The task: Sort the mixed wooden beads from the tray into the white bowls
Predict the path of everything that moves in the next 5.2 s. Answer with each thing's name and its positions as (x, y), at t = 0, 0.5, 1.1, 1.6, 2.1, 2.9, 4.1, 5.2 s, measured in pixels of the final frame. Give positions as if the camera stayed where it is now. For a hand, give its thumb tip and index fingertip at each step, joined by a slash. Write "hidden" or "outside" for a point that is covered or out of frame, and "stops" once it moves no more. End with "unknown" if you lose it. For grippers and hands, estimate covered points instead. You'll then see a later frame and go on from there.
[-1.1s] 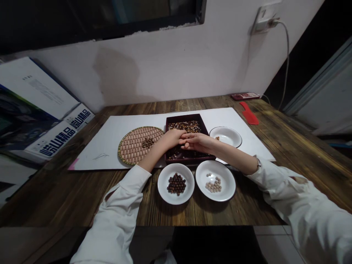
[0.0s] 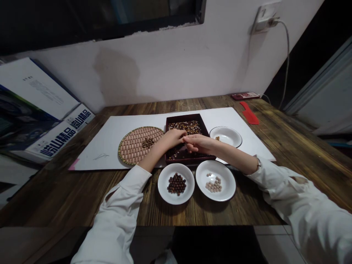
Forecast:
dark brown wooden bead: (184, 138) (183, 139) (181, 144) (182, 151) (179, 158) (177, 174) hidden hidden
right hand: (183, 138)/(187, 144) (182, 140)/(180, 143) (183, 147)/(183, 147) (186, 155)/(182, 154) (184, 150)/(177, 157) (182, 156)/(175, 163) (182, 154)/(177, 165) (181, 156)/(175, 163)

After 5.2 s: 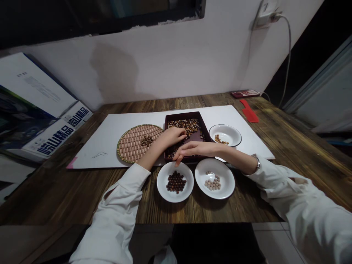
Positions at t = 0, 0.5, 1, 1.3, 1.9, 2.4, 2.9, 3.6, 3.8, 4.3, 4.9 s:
left hand: (185, 136)/(185, 137) (184, 137)/(185, 134) (181, 137)/(183, 137) (181, 137)/(182, 137) (183, 137)/(184, 137) (184, 136)/(186, 136) (184, 135)/(187, 134) (184, 135)/(188, 130) (184, 135)/(188, 133) stops

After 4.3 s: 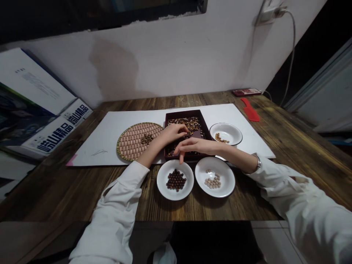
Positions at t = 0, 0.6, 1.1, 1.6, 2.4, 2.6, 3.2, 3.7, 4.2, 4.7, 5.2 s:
right hand: (178, 149)/(174, 156) (178, 147)/(175, 153) (183, 137)/(180, 135) (186, 133)/(183, 130) (187, 131)/(186, 131) (186, 131)/(187, 132) (186, 130)/(188, 132) (186, 131)/(190, 133) (188, 126)/(188, 129) (187, 129)/(185, 129) (187, 129)/(184, 129)

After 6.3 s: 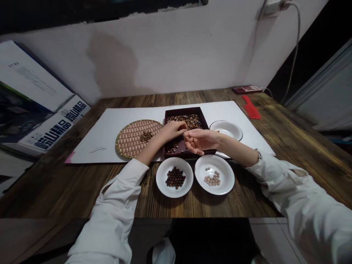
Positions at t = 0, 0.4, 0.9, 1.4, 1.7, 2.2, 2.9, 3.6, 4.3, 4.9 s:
pale wooden bead: (186, 135) (202, 151) (209, 167) (212, 176) hidden hidden hidden hidden hidden hidden
right hand: (190, 134)/(188, 139) (207, 150)/(207, 157) (222, 167)/(220, 170) (215, 174)/(212, 179) (213, 176)/(208, 179) (211, 175)/(206, 175) (211, 174)/(207, 176) (209, 173)/(206, 174) stops

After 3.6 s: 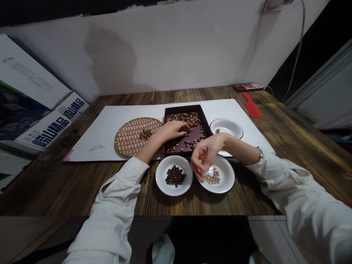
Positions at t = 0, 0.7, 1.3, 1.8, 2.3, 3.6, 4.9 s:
right hand: (209, 171)/(206, 172) (208, 170)/(205, 172) (207, 170)/(205, 172) (207, 170)/(204, 172) (207, 169)/(204, 172) (203, 165)/(203, 167) (202, 164)/(202, 166)

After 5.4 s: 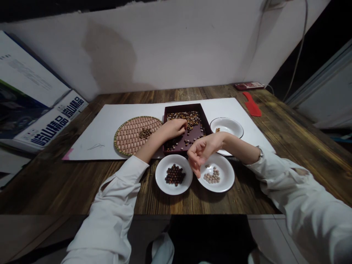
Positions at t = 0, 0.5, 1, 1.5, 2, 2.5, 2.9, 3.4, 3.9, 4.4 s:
left hand: (184, 128)/(186, 130) (183, 126)/(184, 129) (181, 124)/(181, 127) (178, 123)/(177, 124) (176, 120)/(174, 121) (168, 118)/(166, 120) (165, 118)/(164, 119) (165, 120)/(165, 121) stops

